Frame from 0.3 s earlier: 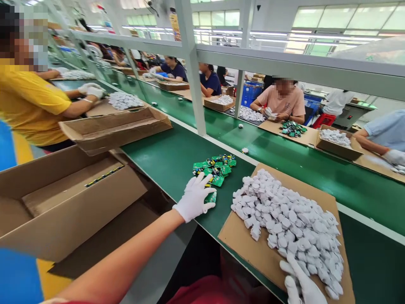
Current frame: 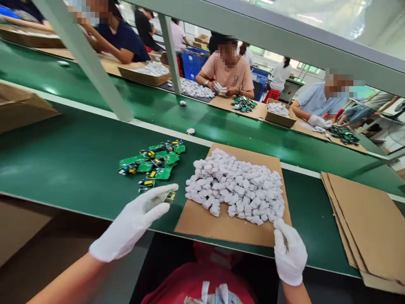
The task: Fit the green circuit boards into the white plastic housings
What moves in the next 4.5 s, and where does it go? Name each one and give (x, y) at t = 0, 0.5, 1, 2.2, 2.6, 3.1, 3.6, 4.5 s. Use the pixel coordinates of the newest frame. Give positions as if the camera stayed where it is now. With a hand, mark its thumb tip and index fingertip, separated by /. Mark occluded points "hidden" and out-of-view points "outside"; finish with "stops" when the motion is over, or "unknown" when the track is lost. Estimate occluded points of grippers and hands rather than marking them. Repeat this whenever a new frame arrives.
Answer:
green circuit board: (170, 197) (248, 243) (248, 245) (252, 238) (250, 234) (251, 233) (254, 235) (252, 224)
left hand: (173, 202)/(176, 187) (246, 239)/(252, 234) (251, 237)/(253, 233) (253, 235)/(255, 231) (251, 232)/(253, 228) (252, 232)/(254, 228) (255, 234)/(255, 230) (256, 230)/(257, 223)
right hand: (277, 230)/(275, 222) (280, 229)/(287, 224) (278, 226)/(281, 223) (299, 229)/(292, 227) (274, 244)/(275, 224) (275, 246)/(282, 226) (281, 243)/(283, 224) (264, 241)/(263, 230)

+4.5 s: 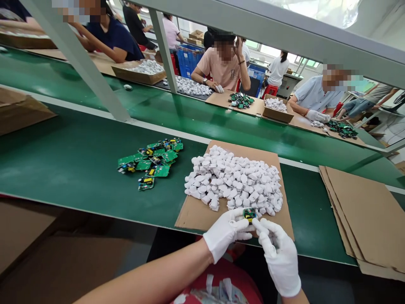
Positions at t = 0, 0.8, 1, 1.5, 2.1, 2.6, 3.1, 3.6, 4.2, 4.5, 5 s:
green circuit board: (249, 215) (252, 221) (251, 215) (250, 217) (252, 219) (247, 217) (247, 219) (248, 219) (245, 232) (245, 233) (245, 220)
white plastic housing: (256, 224) (258, 225) (256, 222) (252, 229) (253, 227) (252, 226) (249, 228) (250, 227) (249, 226) (249, 229) (245, 229)
left hand: (253, 221)/(255, 215) (258, 226)/(260, 216) (257, 220)/(261, 220) (260, 222)/(260, 224) (257, 223)/(257, 231) (254, 219)/(254, 226) (256, 224)/(255, 227) (252, 222)/(258, 224) (245, 223)/(252, 230) (246, 223)/(252, 232) (247, 224)/(252, 229)
right hand: (262, 232)/(260, 222) (260, 228)/(258, 221) (258, 228)/(260, 214) (256, 233)/(258, 209) (249, 230)/(250, 210) (254, 229)/(255, 213) (257, 232)/(260, 203) (250, 222)/(242, 218) (248, 224)/(246, 205) (248, 223)/(240, 207) (249, 220)/(242, 209)

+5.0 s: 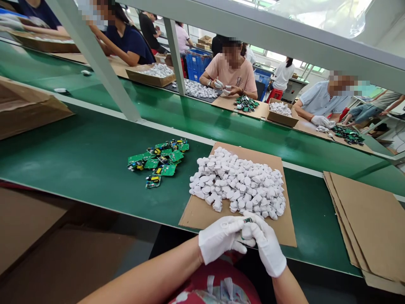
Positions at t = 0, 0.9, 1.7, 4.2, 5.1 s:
green circuit board: (183, 142) (183, 142) (183, 142) hidden (209, 148)
left hand: (250, 226)/(255, 231) (254, 229)/(257, 227) (253, 235)/(257, 231) unknown
right hand: (251, 222)/(245, 211) (249, 220)/(241, 211) (251, 222)/(246, 208) (270, 220)/(271, 209) (274, 215)/(273, 206)

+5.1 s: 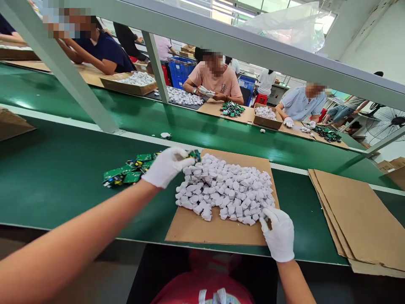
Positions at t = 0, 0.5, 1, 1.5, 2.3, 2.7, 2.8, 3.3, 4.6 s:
green circuit board: (194, 155) (235, 223) (240, 227) (237, 221) (232, 218) (233, 218) (233, 219) (232, 219) (231, 222)
white plastic housing: hidden hidden (272, 222) (252, 220) (251, 223) (250, 223) (253, 229) (244, 224) (238, 229)
left hand: (195, 160)/(185, 157) (236, 229)/(232, 219) (248, 230)/(246, 225) (243, 227)/(247, 219) (237, 222)/(243, 211) (239, 223)/(243, 215) (240, 224)/(244, 214) (240, 227)/(243, 213) (245, 227)/(247, 225)
right hand: (264, 216)/(263, 208) (276, 209)/(277, 206) (277, 215)/(272, 216) (256, 224)/(256, 212) (257, 224)/(251, 222) (254, 227)/(253, 220) (256, 224)/(252, 221) (248, 231)/(249, 220) (241, 233)/(235, 226)

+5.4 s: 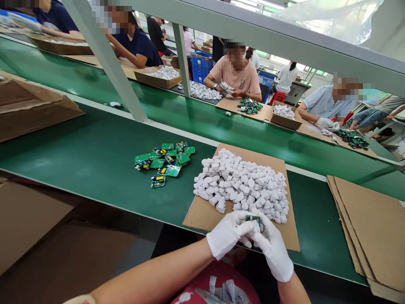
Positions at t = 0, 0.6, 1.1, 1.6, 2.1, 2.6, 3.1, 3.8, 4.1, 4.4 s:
green circuit board: (253, 221) (253, 228) (252, 230) (250, 229) (253, 219) (256, 221) (256, 224) (254, 221) (255, 218) (256, 222)
left hand: (260, 225)/(260, 231) (255, 231)/(264, 222) (251, 230)/(260, 222) (253, 233)/(261, 220) (257, 227)/(263, 222) (255, 222)/(262, 225) (261, 250)/(268, 226) (260, 230)/(263, 227) stops
right hand: (252, 229)/(252, 210) (262, 221)/(248, 218) (256, 225)/(249, 214) (253, 227)/(248, 214) (254, 223)/(246, 223) (255, 224)/(247, 223) (253, 225)/(248, 226) (257, 224)/(246, 223) (258, 224)/(247, 223) (250, 229)/(247, 227)

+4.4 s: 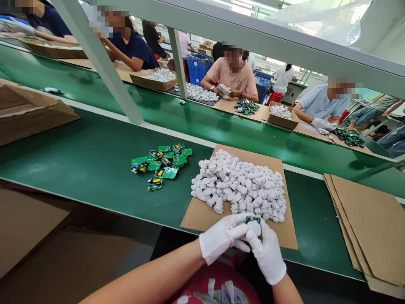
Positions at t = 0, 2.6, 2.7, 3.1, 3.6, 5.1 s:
green circuit board: (187, 153) (191, 143) (203, 152) (244, 226) (250, 226) (250, 227)
left hand: (255, 228)/(261, 225) (198, 146)/(198, 144) (204, 155)/(205, 154) (244, 222)/(247, 223) (250, 225)/(253, 224) (250, 226)/(252, 226)
right hand: (247, 229)/(245, 227) (284, 219)/(280, 206) (284, 220)/(283, 208) (287, 221)/(287, 213) (276, 222)/(279, 223) (305, 220)/(295, 219)

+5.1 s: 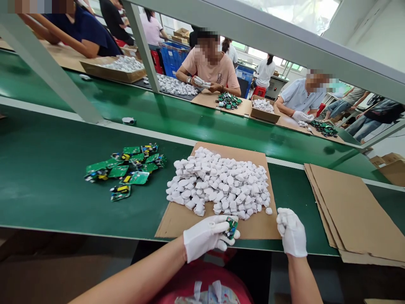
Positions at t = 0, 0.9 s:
right hand: (288, 211)/(278, 211) (253, 245)/(260, 222)

